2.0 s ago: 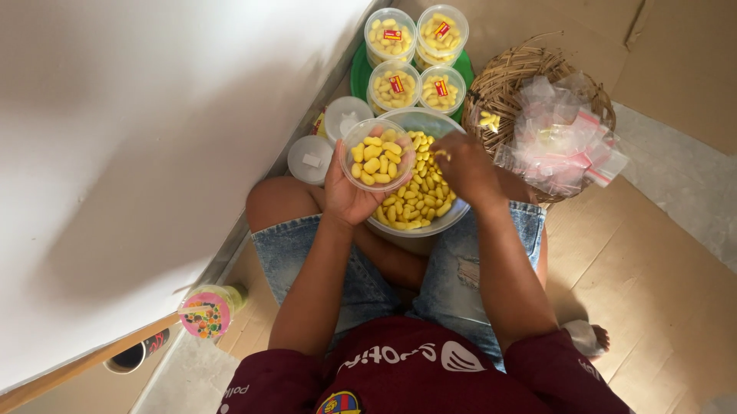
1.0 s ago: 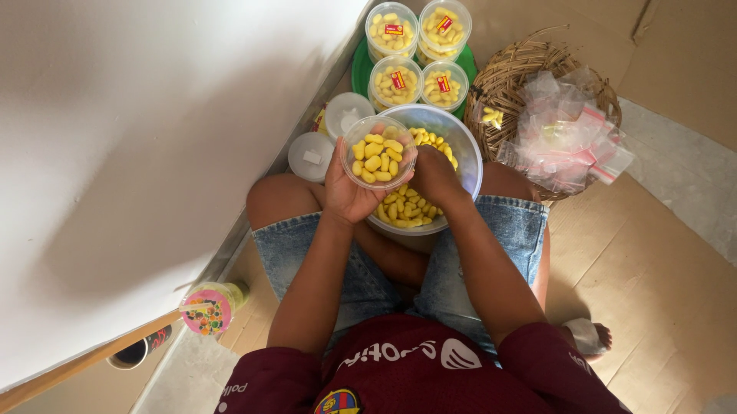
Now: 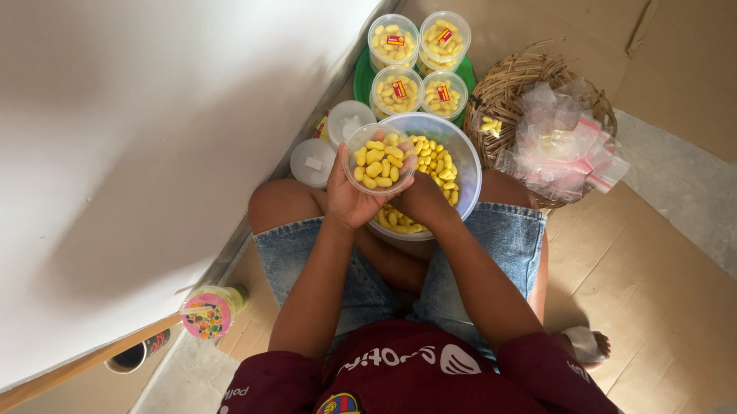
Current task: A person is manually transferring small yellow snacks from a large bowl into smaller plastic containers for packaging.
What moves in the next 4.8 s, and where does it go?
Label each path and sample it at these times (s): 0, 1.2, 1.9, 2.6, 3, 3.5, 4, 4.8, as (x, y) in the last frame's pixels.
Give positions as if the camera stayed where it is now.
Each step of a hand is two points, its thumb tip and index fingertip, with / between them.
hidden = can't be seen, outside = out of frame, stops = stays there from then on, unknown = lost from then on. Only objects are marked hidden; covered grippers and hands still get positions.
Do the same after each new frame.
right hand: (385, 195)/(394, 182) (411, 161)/(410, 144) (418, 153)/(408, 139) (399, 171)/(387, 177) (420, 161)/(400, 167) (417, 176)/(406, 172) (401, 183)/(384, 170) (406, 213)/(393, 205)

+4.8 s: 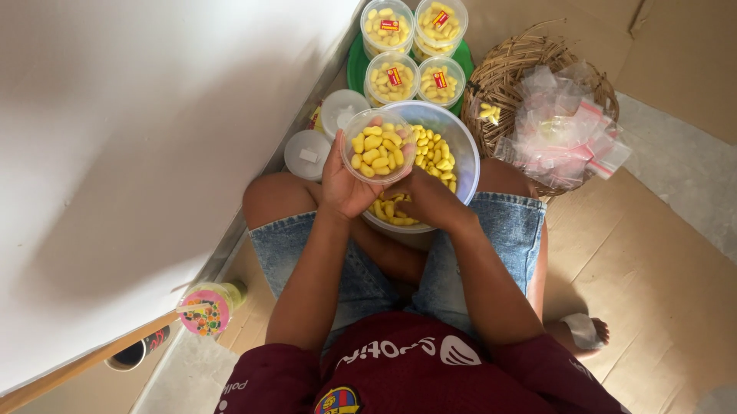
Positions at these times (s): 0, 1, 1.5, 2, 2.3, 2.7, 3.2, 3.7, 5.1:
small yellow snack piece: hidden hidden hidden hidden (435, 159) (402, 135) hidden hidden hidden
right hand: (400, 207)/(387, 198) (399, 192)/(409, 184) (391, 206)/(397, 193) (393, 205)/(398, 195) (424, 164)/(428, 155) (393, 146)/(393, 134) (395, 126)/(398, 107) (396, 148)/(384, 149) (388, 163)/(387, 156)

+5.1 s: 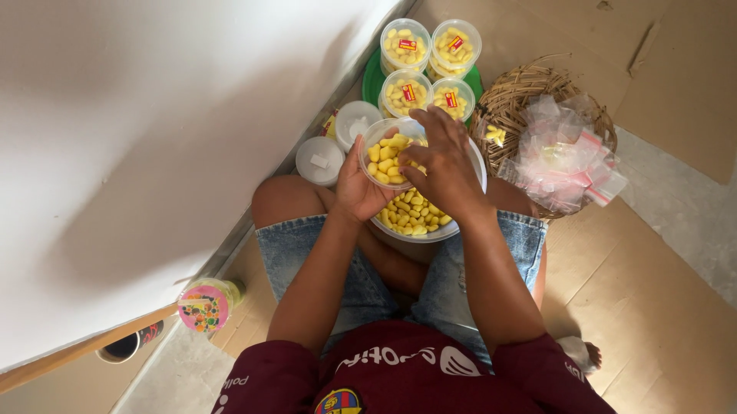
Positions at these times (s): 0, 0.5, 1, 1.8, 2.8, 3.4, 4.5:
right hand: (404, 172)/(404, 165) (400, 177)/(401, 169) (415, 158)/(408, 147) (472, 163)/(469, 154) (427, 215)/(416, 202) (427, 215)/(419, 196) (398, 161)/(381, 138)

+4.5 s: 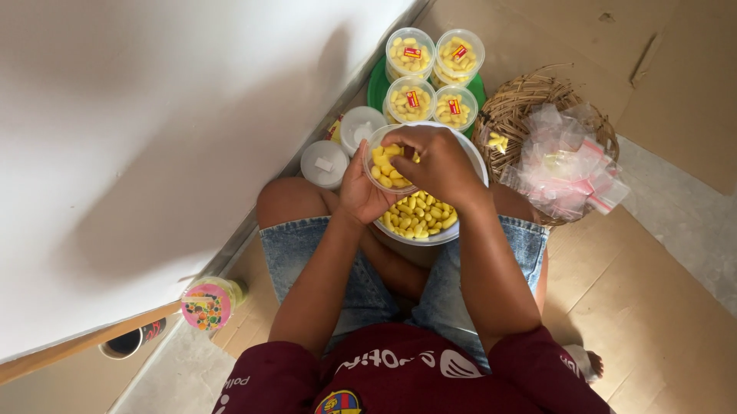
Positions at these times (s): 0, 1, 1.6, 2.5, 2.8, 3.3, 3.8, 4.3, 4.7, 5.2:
right hand: (398, 163)/(381, 141) (395, 173)/(382, 169) (418, 163)/(403, 149) (443, 167)/(427, 156) (436, 188)/(429, 177) (415, 204)/(418, 198) (407, 200)/(414, 200) (404, 199)/(415, 200) (405, 211)/(414, 203) (450, 164)/(454, 163)

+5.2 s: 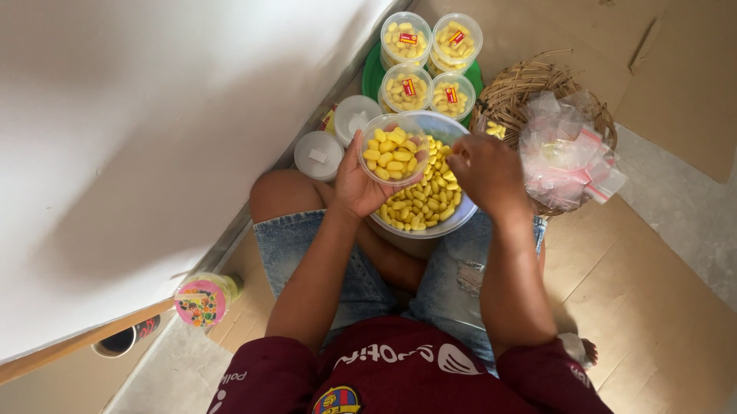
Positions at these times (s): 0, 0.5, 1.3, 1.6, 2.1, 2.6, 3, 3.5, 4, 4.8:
right hand: (452, 157)/(454, 156) (415, 138)/(418, 132) (425, 159)/(415, 146) (417, 162)/(411, 147) (381, 181)/(375, 158) (392, 167)/(397, 139) (389, 167)/(399, 136) (460, 142)/(469, 110) (465, 170)/(459, 157) (409, 218)/(416, 215)

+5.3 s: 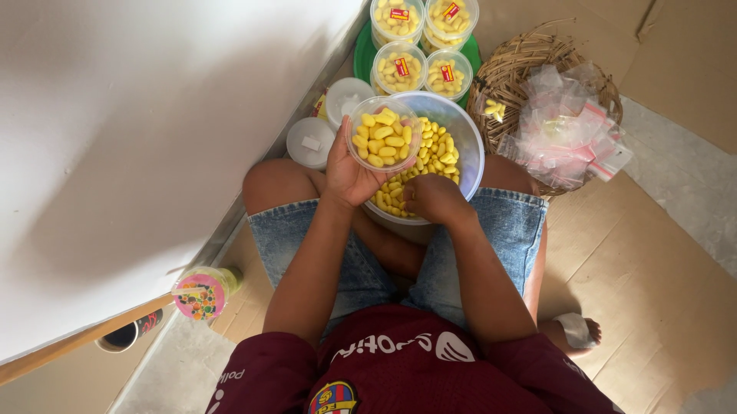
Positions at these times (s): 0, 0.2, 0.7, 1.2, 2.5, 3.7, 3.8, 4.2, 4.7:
small yellow snack piece: hidden hidden (428, 137) (402, 129) hidden hidden hidden hidden hidden
right hand: (409, 207)/(411, 205) (408, 201)/(409, 200) (436, 149)/(432, 133) (417, 143)/(408, 133) (388, 143)/(376, 124) (398, 156)/(383, 145) (401, 155)/(389, 142) (399, 146)/(391, 123) (446, 127)/(439, 105)

